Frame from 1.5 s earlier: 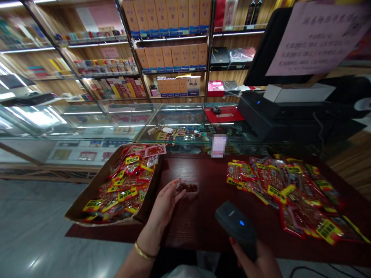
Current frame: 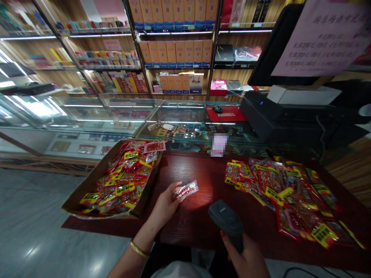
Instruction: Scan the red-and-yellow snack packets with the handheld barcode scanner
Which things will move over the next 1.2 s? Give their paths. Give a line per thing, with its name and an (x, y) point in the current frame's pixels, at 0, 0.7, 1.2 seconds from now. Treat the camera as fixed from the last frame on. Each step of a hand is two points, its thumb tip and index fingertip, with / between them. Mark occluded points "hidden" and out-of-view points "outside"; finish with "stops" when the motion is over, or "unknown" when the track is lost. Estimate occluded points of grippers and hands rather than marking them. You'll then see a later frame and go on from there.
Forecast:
small clear-and-red snack packet: (185, 191) (196, 190) (196, 191)
left hand: (182, 198)/(183, 183) (190, 199)/(193, 183) (191, 199)/(193, 183)
right hand: (224, 231)/(223, 240) (229, 230)/(225, 230) unknown

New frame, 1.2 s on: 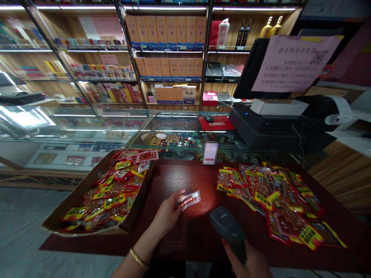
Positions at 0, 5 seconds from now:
left hand: (184, 208)/(186, 191) (186, 196)/(186, 190)

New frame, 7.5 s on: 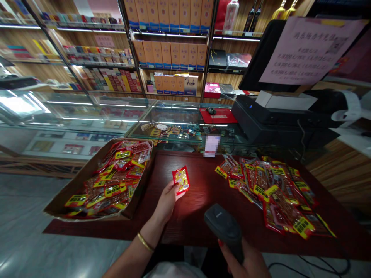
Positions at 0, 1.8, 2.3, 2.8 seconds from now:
small square red-and-yellow packet: (181, 180) (238, 171) stops
clear-edged red snack packet: (142, 147) (141, 151) (140, 151) (185, 184)
left hand: (182, 183)/(181, 180) (151, 154)/(152, 148) (141, 163)/(141, 158) (177, 190)/(183, 182)

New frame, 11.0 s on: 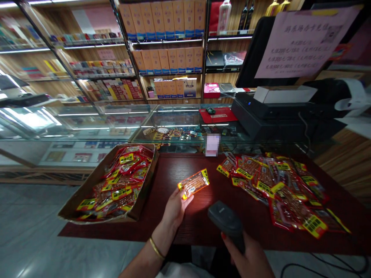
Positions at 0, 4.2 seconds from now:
right hand: (225, 234)/(223, 235) (223, 234)/(225, 247)

